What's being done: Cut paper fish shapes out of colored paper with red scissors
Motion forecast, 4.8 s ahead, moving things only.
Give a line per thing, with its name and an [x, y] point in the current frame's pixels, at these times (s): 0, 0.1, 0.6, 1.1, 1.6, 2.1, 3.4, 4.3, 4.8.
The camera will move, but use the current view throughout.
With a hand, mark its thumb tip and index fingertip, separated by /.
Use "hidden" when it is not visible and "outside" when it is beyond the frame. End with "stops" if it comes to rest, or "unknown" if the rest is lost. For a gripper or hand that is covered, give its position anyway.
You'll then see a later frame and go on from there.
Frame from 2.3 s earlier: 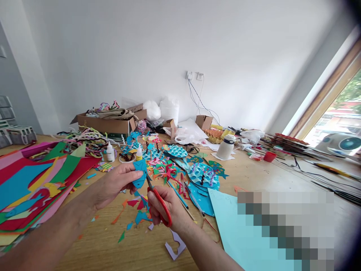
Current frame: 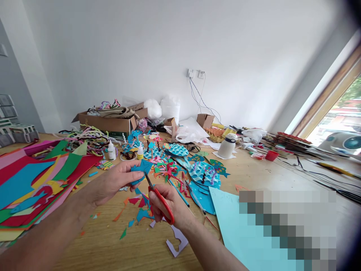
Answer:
blue paper fish cutout: [141, 171] [141, 171] [139, 172] [140, 172] [144, 173] [144, 175] [145, 177] stops

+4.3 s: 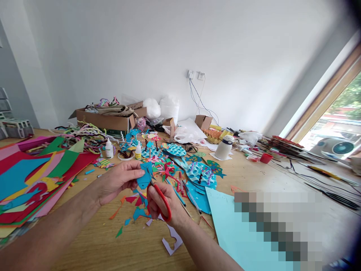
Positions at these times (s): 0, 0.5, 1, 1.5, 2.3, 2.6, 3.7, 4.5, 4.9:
blue paper fish cutout: [145, 175] [143, 177] [144, 178] [146, 177] [148, 177] [149, 177] [151, 177] stops
left hand: [150, 171]/[144, 176] [147, 172]/[143, 178] [151, 174]/[146, 179] [151, 172]/[147, 177] [153, 171]/[149, 171] [154, 173]/[151, 173] [153, 171]/[149, 181] stops

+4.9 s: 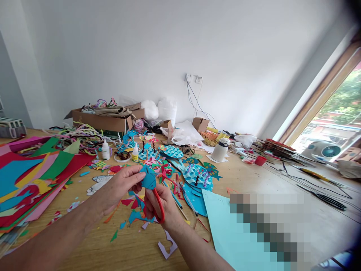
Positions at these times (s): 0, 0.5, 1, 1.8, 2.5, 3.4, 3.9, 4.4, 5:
blue paper fish cutout: [149, 178] [148, 180] [148, 180] [145, 185] [143, 186] [142, 184] [142, 183] [141, 183] [135, 185]

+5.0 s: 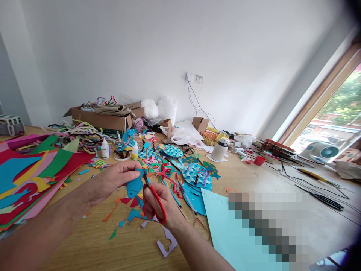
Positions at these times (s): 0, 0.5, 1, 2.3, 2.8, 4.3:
red-handled scissors: [154, 197] [153, 197] [153, 197] [151, 193] [154, 190] [158, 167]
blue paper fish cutout: [135, 184] [130, 180] [129, 176] [132, 193] [136, 190] [137, 161]
left hand: [144, 172]/[140, 179] [142, 170]/[140, 174] [143, 168]/[136, 171] [139, 194]/[140, 196] [136, 193]/[144, 190] [149, 161]/[142, 165]
right hand: [143, 188]/[148, 204] [142, 187]/[148, 205] [141, 188]/[144, 203] [136, 195]/[145, 193] [140, 192]/[147, 193] [146, 165]/[152, 165]

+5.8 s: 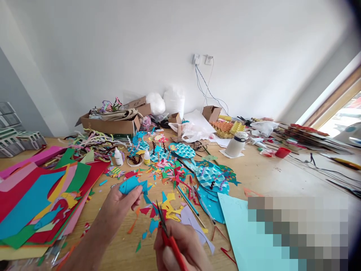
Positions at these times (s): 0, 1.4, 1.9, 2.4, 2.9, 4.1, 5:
red-handled scissors: [170, 242] [166, 235] [170, 230] [170, 234] [170, 236] [175, 236] [175, 238]
blue paper fish cutout: [133, 185] [140, 186] [146, 191] [143, 189] [142, 189] [151, 195] [152, 196]
left hand: [143, 188]/[139, 200] [151, 189]/[149, 203] [155, 191]/[152, 210] [153, 190]/[150, 206] [153, 190]/[151, 205] [161, 198]/[158, 216] [161, 198]/[155, 213]
right hand: [154, 240]/[157, 255] [159, 219]/[151, 238] [163, 215]/[153, 234] [163, 218]/[153, 239] [164, 220]/[152, 242] [168, 218]/[158, 239] [165, 220]/[161, 242]

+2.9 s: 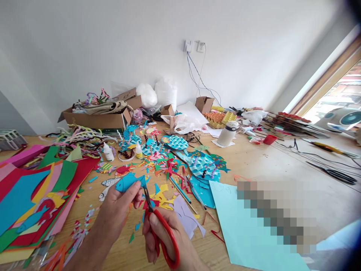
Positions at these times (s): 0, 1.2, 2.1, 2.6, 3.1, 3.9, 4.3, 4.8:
blue paper fish cutout: [130, 183] [139, 188] [140, 188] [141, 189] [142, 190] [142, 189] [144, 190] [143, 193]
left hand: [141, 183]/[139, 198] [150, 190]/[147, 208] [150, 190]/[144, 205] [150, 192]/[143, 206] [149, 195]/[142, 209] [152, 194]/[145, 206] [153, 195]/[145, 205] [149, 188]/[147, 194]
right hand: [151, 212]/[142, 233] [156, 210]/[147, 229] [153, 212]/[151, 232] [154, 215]/[151, 233] [156, 215]/[153, 233] [148, 219]/[156, 233] [148, 217]/[154, 231] [148, 218]/[158, 232]

